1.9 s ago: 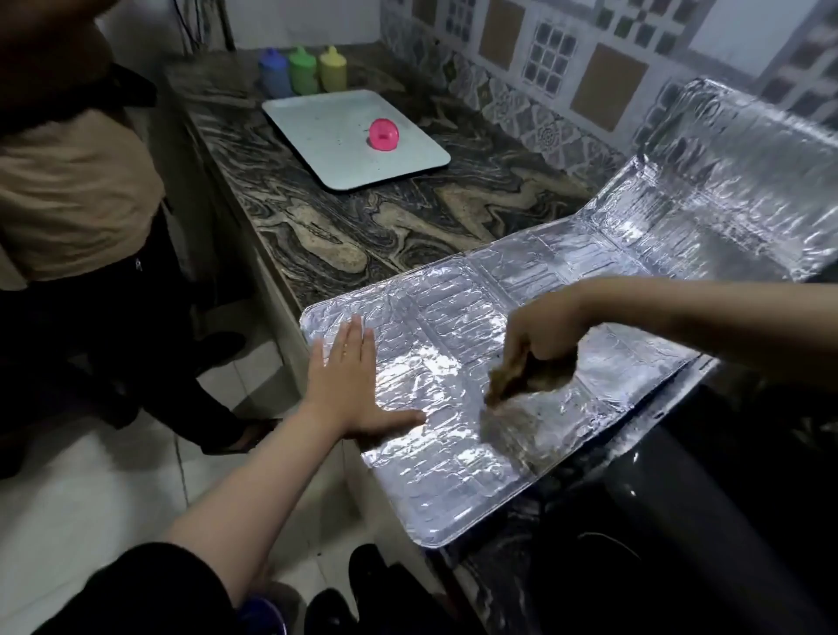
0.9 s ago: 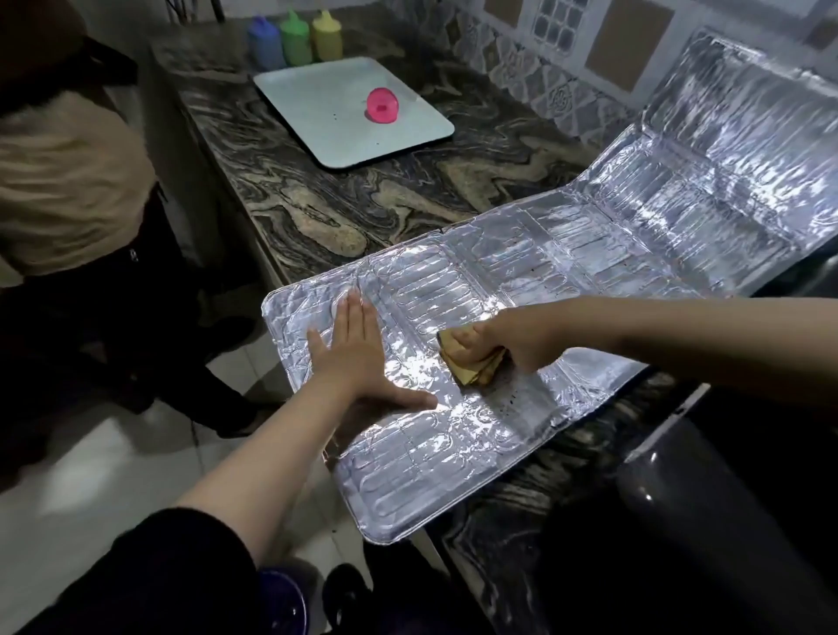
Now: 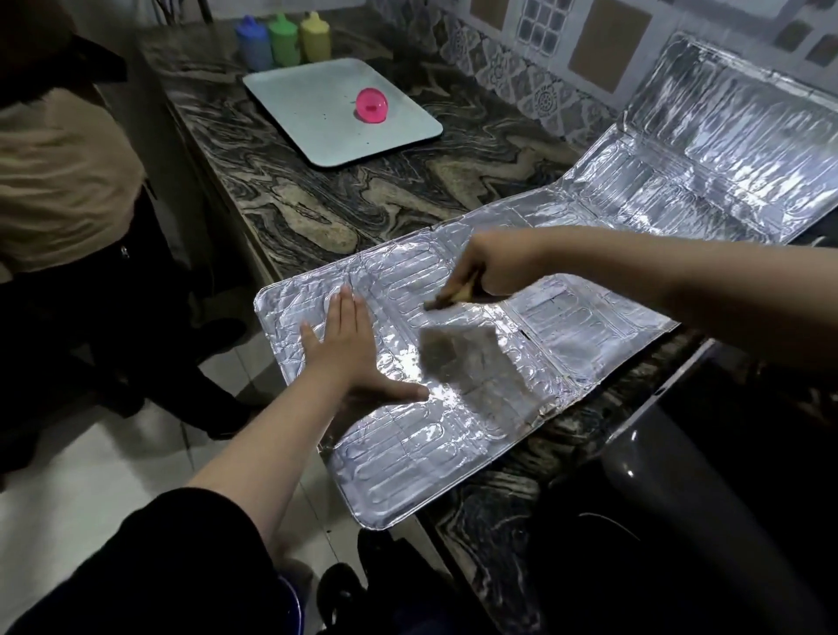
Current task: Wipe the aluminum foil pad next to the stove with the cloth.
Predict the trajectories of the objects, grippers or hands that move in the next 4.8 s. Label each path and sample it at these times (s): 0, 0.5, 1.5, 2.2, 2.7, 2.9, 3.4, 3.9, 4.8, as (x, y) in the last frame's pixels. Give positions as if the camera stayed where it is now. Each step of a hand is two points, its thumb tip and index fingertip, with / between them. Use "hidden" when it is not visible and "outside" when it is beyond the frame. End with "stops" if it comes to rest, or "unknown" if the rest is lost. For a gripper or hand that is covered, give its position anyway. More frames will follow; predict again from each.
yellow cloth: (463, 291) (417, 337) (398, 240) (462, 345) (529, 390) (445, 281) (384, 267) (466, 349) (431, 264)
folding aluminum foil pad: (563, 275) (559, 272) (559, 264) (538, 274) (536, 273) (540, 275) (531, 270) (537, 269) (541, 269)
right hand: (486, 279)/(442, 298) (457, 355)/(418, 352) (431, 243)/(395, 221) (501, 354)/(450, 351) (552, 367)/(516, 395) (475, 269)/(432, 289) (419, 289)/(368, 265) (503, 341)/(456, 360) (460, 267)/(420, 262)

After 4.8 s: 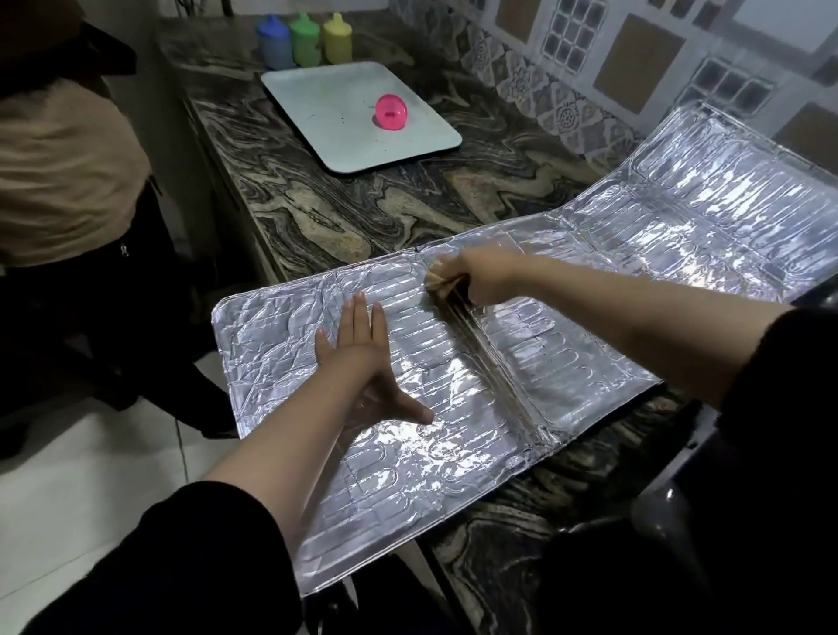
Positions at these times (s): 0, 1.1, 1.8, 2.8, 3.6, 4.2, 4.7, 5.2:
yellow cloth: (446, 281) (537, 411) (423, 276) (448, 326) (565, 298) (478, 382) (574, 336) (528, 358)
folding aluminum foil pad: (563, 296) (540, 304) (520, 310) (514, 314) (505, 315) stops
left hand: (431, 426)/(373, 304) (405, 432)/(349, 308) (411, 420)/(356, 303) (415, 418)/(357, 301) (416, 418)/(355, 301) (412, 417)/(356, 300) (416, 418)/(356, 300) (420, 418)/(355, 300)
right hand: (477, 287)/(435, 279) (571, 377)/(525, 412) (440, 309)/(396, 277) (468, 371)/(425, 317) (555, 325)/(550, 299) (492, 431)/(455, 371) (571, 371)/(586, 352) (534, 400)/(512, 395)

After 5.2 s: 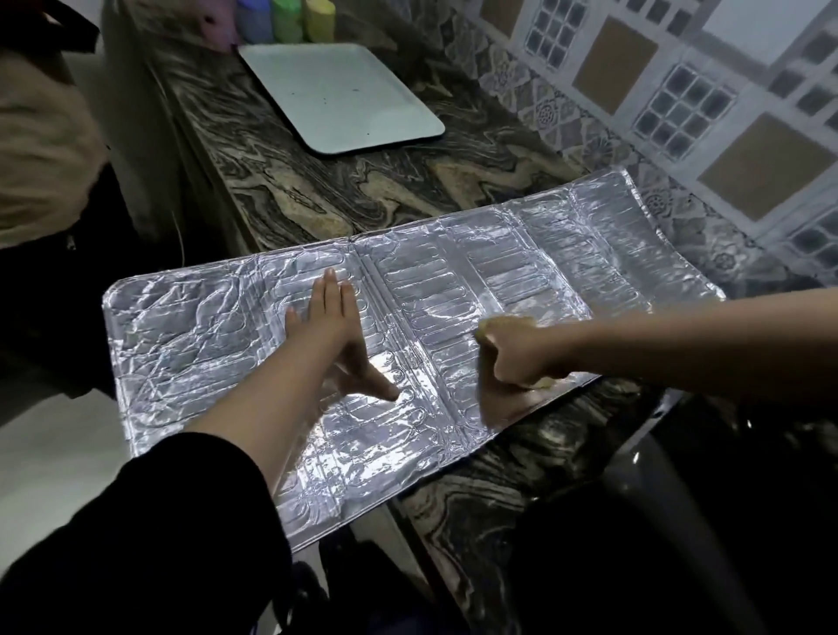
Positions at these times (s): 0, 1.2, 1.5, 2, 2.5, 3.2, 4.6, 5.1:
yellow cloth: (507, 340) (403, 325) (495, 447) (440, 281) (450, 242) (502, 279) (455, 228) (546, 226)
folding aluminum foil pad: (482, 301) (479, 299) (484, 308) (458, 314) (435, 320) (431, 310) (404, 328) (404, 332)
right hand: (511, 380)/(490, 377) (439, 360)/(398, 327) (554, 427)/(489, 449) (465, 290)/(421, 283) (458, 275)/(440, 239) (538, 295)/(498, 283) (476, 261)/(453, 224) (545, 252)/(542, 236)

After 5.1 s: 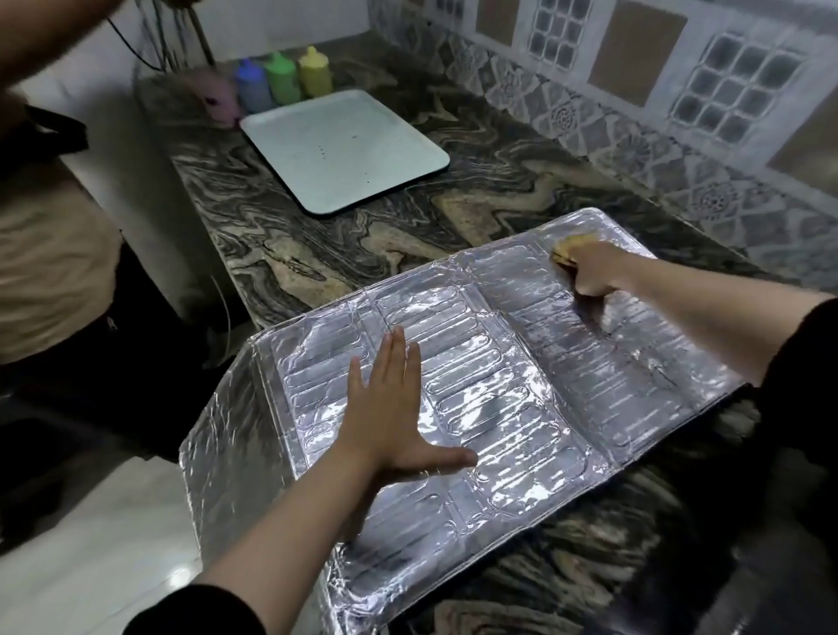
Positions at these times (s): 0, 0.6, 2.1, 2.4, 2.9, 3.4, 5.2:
yellow cloth: (575, 253) (527, 252) (556, 286) (593, 263) (544, 327) (615, 310) (710, 343)
right hand: (578, 284)/(572, 263) (546, 294)/(508, 247) (565, 334)/(533, 274) (600, 308)/(579, 254) (583, 361)/(521, 338) (608, 349)/(605, 299) (664, 360)/(676, 374)

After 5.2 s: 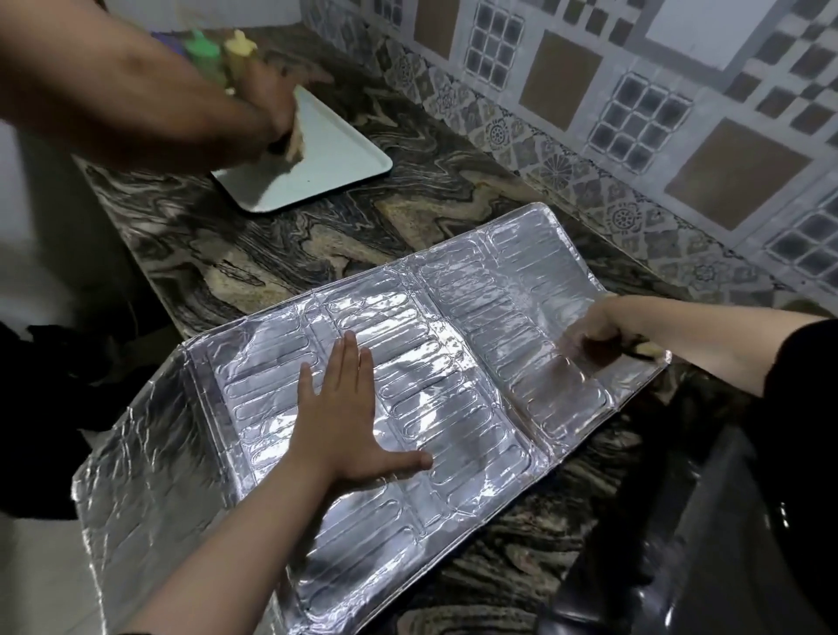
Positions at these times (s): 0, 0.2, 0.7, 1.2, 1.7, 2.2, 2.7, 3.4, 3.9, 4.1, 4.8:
yellow cloth: (626, 343) (626, 342) (540, 351) (478, 347) (432, 271) (435, 336) (523, 443) (527, 421) (580, 340) (578, 327) (555, 333)
folding aluminum foil pad: (367, 408) (369, 407) (370, 409) (372, 411) (371, 407) (369, 410) (367, 411) (331, 430) (325, 429) stops
left hand: (435, 457)/(364, 339) (435, 457)/(365, 340) (436, 459)/(365, 340) (436, 462)/(366, 341) (435, 463)/(366, 342) (436, 462)/(365, 341) (434, 468)/(364, 343) (382, 486)/(319, 352) (385, 480)/(318, 349) (384, 479)/(317, 349) (386, 472)/(317, 346)
right hand: (590, 359)/(599, 371) (585, 325)/(596, 326) (548, 367)/(525, 365) (482, 391)/(464, 375) (449, 310)/(405, 267) (477, 358)/(454, 353) (564, 425)/(515, 448) (559, 415)/(537, 429) (598, 367)/(581, 344) (588, 353)/(574, 321) (547, 341)/(564, 335)

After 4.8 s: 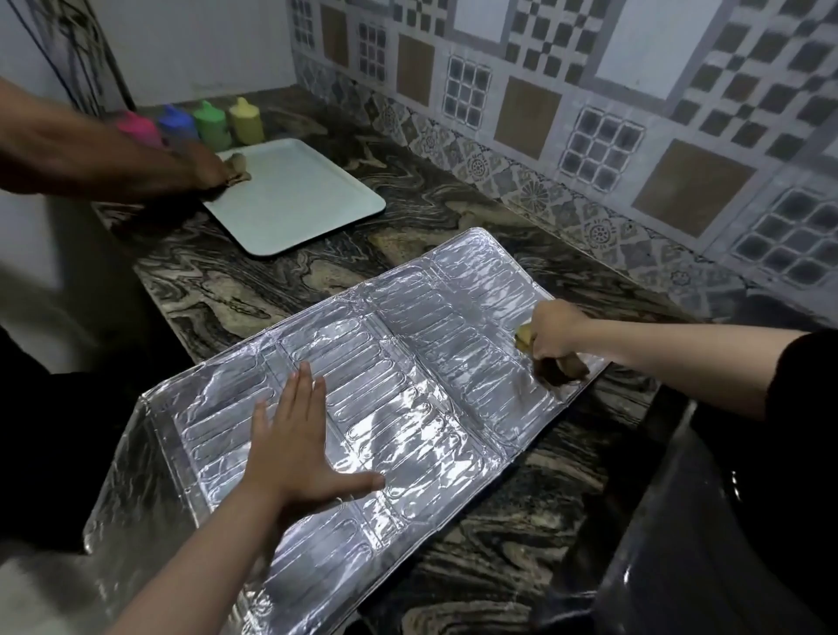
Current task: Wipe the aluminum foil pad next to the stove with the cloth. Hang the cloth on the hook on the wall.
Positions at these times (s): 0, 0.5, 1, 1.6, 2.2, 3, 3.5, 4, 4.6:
yellow cloth: (540, 343) (507, 330) (500, 310) (590, 327) outside outside hidden outside outside
folding aluminum foil pad: (327, 439) (354, 412) (379, 407) (403, 424) (403, 424) (403, 424) (403, 424) hidden hidden
left hand: (386, 479)/(319, 368) (428, 453)/(355, 354) (457, 407)/(398, 343) (535, 301)/(545, 306) outside unknown
right hand: (533, 351)/(548, 344) (513, 320)/(501, 313) (498, 292)/(494, 301) (607, 311)/(597, 298) outside unknown

